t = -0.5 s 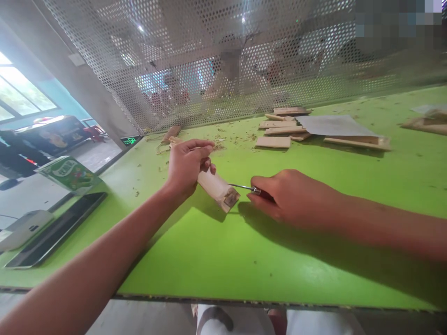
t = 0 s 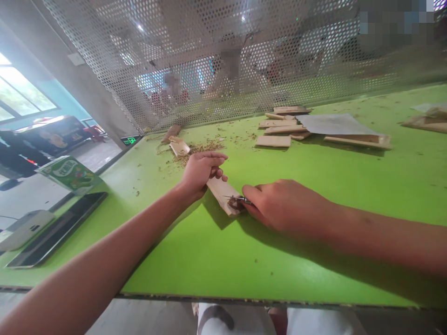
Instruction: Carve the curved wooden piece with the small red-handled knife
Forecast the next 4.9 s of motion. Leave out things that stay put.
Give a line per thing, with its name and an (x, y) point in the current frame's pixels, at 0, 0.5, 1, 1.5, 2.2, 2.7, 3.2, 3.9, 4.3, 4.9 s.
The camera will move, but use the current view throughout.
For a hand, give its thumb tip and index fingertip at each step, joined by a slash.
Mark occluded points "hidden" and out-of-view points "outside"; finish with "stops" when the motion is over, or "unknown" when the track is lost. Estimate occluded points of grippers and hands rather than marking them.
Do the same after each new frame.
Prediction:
small red-handled knife: (244, 200) (245, 208) (251, 209) (251, 199) (241, 207) (250, 213) (249, 204) (244, 212) (255, 208) (246, 203)
left hand: (226, 162)/(227, 158) (225, 159)/(225, 155) (226, 156)/(224, 152) (222, 158)/(222, 154) (220, 156)/(222, 155) (222, 152)/(223, 148) (220, 153)/(220, 151) (223, 143)/(222, 136) (222, 143)/(224, 144) (217, 148)/(221, 149)
right hand: (247, 203)/(255, 207) (248, 216)/(256, 227) (245, 219)/(265, 234) (248, 205)/(258, 212) (247, 213)/(253, 218) (242, 220)/(258, 238) (245, 209)/(256, 213) (246, 219)/(257, 230) (248, 216)/(264, 229) (248, 208)/(257, 210)

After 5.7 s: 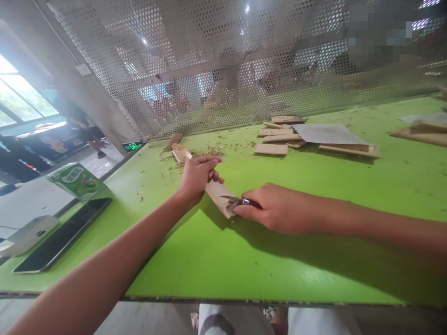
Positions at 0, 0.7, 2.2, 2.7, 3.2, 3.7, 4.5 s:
small red-handled knife: (246, 201) (238, 203) (246, 203) (251, 208) (246, 203) (233, 200) (239, 208)
left hand: (220, 161)/(222, 160) (222, 162)/(223, 161) (214, 156)/(215, 158) (218, 152)/(221, 153) (216, 155)/(217, 156) (225, 163)/(225, 161) (219, 155)/(219, 154)
right hand: (236, 209)/(253, 221) (238, 210)/(248, 218) (250, 210)/(255, 211) (245, 216)/(260, 228) (244, 207)/(253, 211) (233, 205)/(243, 206) (229, 213)/(253, 230)

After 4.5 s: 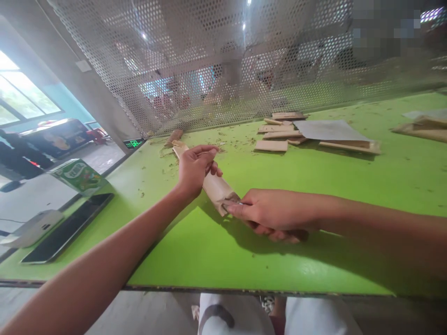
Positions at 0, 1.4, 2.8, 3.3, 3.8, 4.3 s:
curved wooden piece: (219, 192) (236, 175) (250, 167) (236, 173) (236, 162) (237, 165)
small red-handled knife: (237, 203) (268, 170) (282, 140) (270, 157) (265, 162) (262, 161)
left hand: (218, 152)/(219, 150) (228, 164)/(227, 176) (233, 158)/(233, 169) (228, 167)/(224, 174) (224, 152)/(221, 164) (225, 155)/(222, 169)
right hand: (228, 208)/(251, 225) (279, 178)/(276, 176) (285, 145)/(282, 151) (276, 164)/(275, 170) (275, 167)/(272, 171) (272, 161)/(270, 167)

